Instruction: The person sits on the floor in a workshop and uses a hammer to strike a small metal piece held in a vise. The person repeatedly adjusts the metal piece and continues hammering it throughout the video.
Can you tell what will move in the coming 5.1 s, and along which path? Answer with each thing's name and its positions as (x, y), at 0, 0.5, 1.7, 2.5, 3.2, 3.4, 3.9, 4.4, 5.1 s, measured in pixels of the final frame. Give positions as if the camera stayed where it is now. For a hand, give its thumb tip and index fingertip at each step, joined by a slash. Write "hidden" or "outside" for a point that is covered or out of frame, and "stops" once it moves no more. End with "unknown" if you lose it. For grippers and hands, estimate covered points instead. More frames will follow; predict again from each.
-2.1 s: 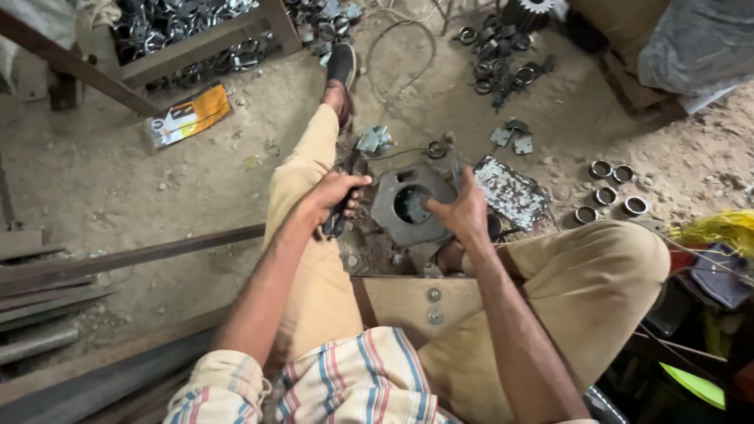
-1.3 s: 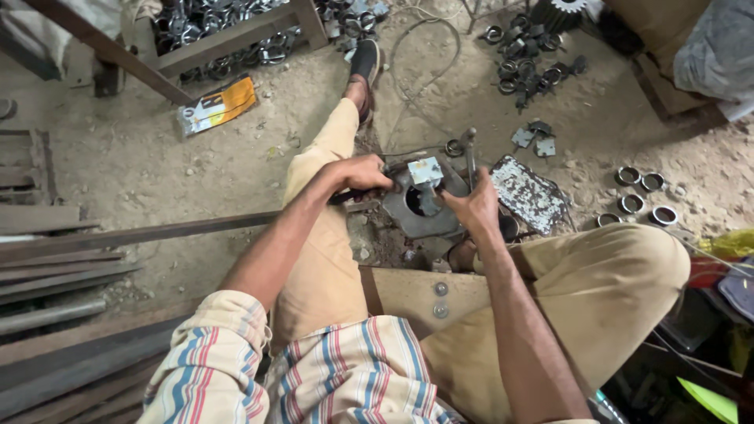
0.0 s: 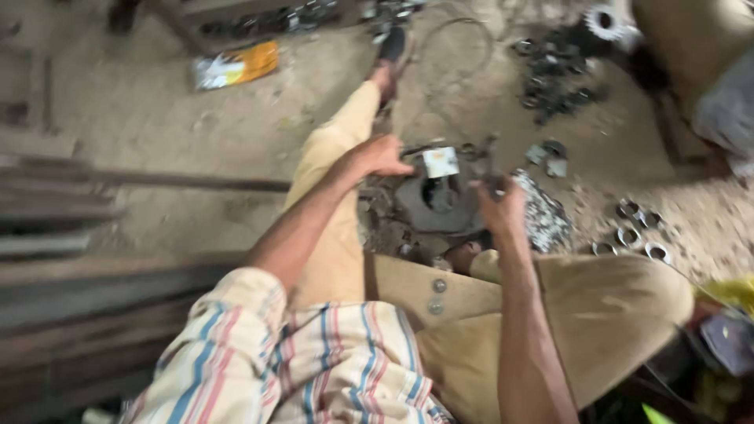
small hammer: (494, 171) (479, 166) (455, 172) (468, 147) (476, 146) (437, 159) (445, 161) (448, 165) (446, 167)
black-handled pliers: (403, 154) (413, 158) (417, 159) (416, 156) (417, 154) (415, 154) (418, 159) stops
left hand: (413, 171)/(390, 166) (419, 174)/(402, 164) (416, 172)/(409, 168) (410, 168)/(401, 163) (412, 168)/(404, 162) (413, 170)/(404, 157) (417, 172)/(411, 167) (414, 174)/(410, 170) (415, 175)/(410, 173)
right hand: (476, 183)/(490, 180) (479, 186)/(488, 156) (460, 199)/(463, 167) (469, 177)/(472, 141) (476, 180)/(476, 142) (457, 202)/(442, 155) (456, 198)/(453, 156) (457, 205)/(458, 158) (443, 213)/(456, 160)

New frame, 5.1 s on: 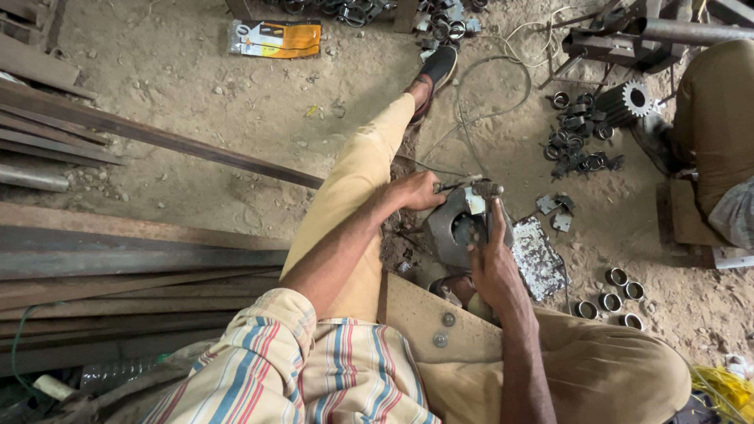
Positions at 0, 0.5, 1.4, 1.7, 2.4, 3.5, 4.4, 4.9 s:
small hammer: (489, 205) (488, 205) (486, 205) (486, 205) (485, 204) (488, 201) (488, 195) (484, 186)
black-handled pliers: (444, 186) (445, 186) (442, 186) (441, 186) (441, 185) (444, 183) (441, 183) (426, 175)
square metal plate with pin: (475, 201) (474, 201) (472, 200) (472, 200) (471, 199) (474, 198) (469, 197) (452, 189)
left hand: (442, 199)/(435, 195) (442, 198)/(436, 193) (439, 198)/(432, 194) (439, 198)/(431, 196) (438, 197)/(430, 196) (441, 195)/(434, 186) (438, 195)/(424, 186) (426, 186)/(417, 185)
right hand: (473, 247)/(502, 201) (470, 248)/(501, 201) (468, 248)/(499, 201) (468, 248)/(498, 201) (467, 246)/(497, 199) (470, 247)/(501, 198) (469, 245)/(502, 195) (466, 234)/(494, 188)

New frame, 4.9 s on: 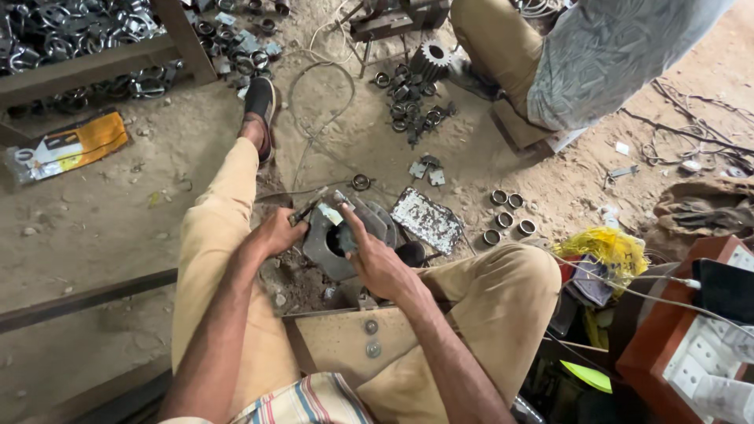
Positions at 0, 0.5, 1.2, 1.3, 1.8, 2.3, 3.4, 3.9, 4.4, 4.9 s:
small hammer: (342, 206) (341, 204) (350, 214) (347, 215) (341, 224) stops
black-handled pliers: (300, 213) (302, 214) (316, 217) (313, 220) (314, 225) (317, 221) (317, 225) (321, 223) (316, 225) (322, 222)
square metal plate with pin: (331, 213) (336, 212) (356, 210) (354, 213) (350, 219) (354, 206) (354, 218) (357, 218) (355, 218) (360, 215)
left hand: (305, 224)/(298, 226) (307, 224)/(300, 225) (313, 234)/(312, 223) (310, 238)/(307, 227) (313, 238)/(307, 232) (317, 233)/(302, 231) (313, 242)/(307, 243) (313, 241)/(309, 243) (309, 244)/(303, 243) (310, 250)/(309, 248)
right hand: (350, 255)/(350, 204) (362, 246)/(352, 199) (371, 250)/(357, 205) (368, 252)/(355, 207) (361, 256)/(345, 215) (364, 252)/(349, 220) stops

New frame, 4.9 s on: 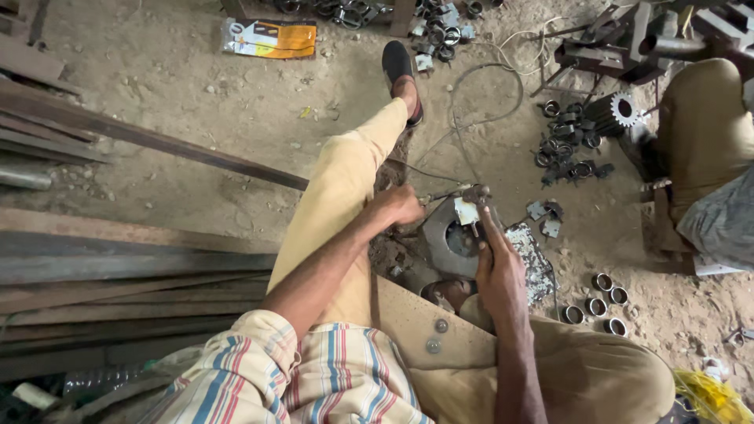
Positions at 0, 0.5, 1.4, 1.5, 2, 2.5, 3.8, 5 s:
right hand: (485, 244)/(483, 207) (490, 241)/(492, 204) (485, 242)/(493, 206) (490, 241)/(502, 204) (478, 242)/(485, 202) (474, 243)/(486, 204) (476, 243)/(477, 205) (484, 237)/(490, 197)

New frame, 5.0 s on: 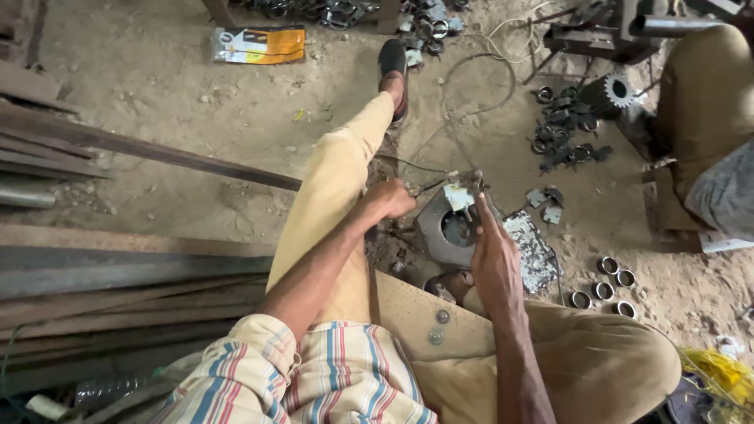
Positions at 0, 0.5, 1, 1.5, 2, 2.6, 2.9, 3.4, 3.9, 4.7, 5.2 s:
small hammer: (476, 196) (474, 197) (471, 198) (470, 200) (475, 196) (465, 201) (466, 202) (475, 206) (477, 207) (484, 207) (490, 207)
right hand: (482, 230)/(485, 191) (481, 234)/(483, 195) (474, 233)/(477, 195) (476, 230)/(479, 193) (483, 235)/(487, 194) (474, 235)/(476, 198) (472, 236)/(476, 199) (480, 231)/(485, 202) (480, 230)/(485, 203) (484, 233)/(492, 202) (490, 238)/(496, 214)

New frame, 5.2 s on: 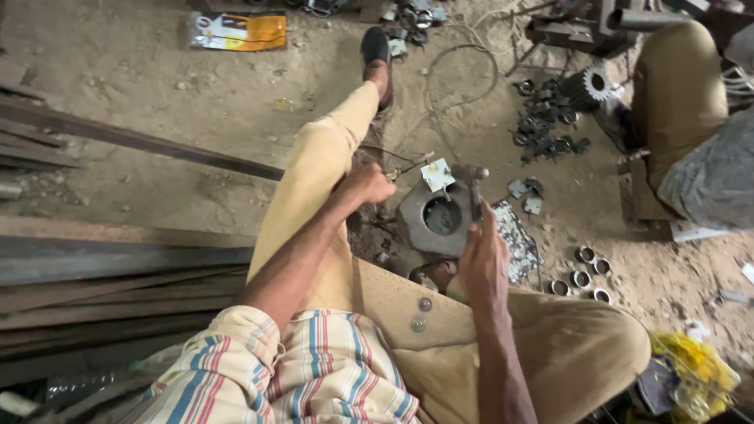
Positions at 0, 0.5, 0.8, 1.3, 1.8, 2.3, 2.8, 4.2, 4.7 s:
small hammer: (475, 197) (462, 202) (462, 199) (459, 199) (458, 202) (458, 202) (467, 200) (484, 203) (448, 209)
right hand: (475, 227)/(481, 203) (461, 235)/(465, 213) (461, 231)/(466, 213) (460, 227)/(466, 215) (460, 226)/(463, 212) (458, 226)/(459, 225) (468, 224)/(471, 226) (474, 224)/(487, 216) (452, 228)/(459, 236)

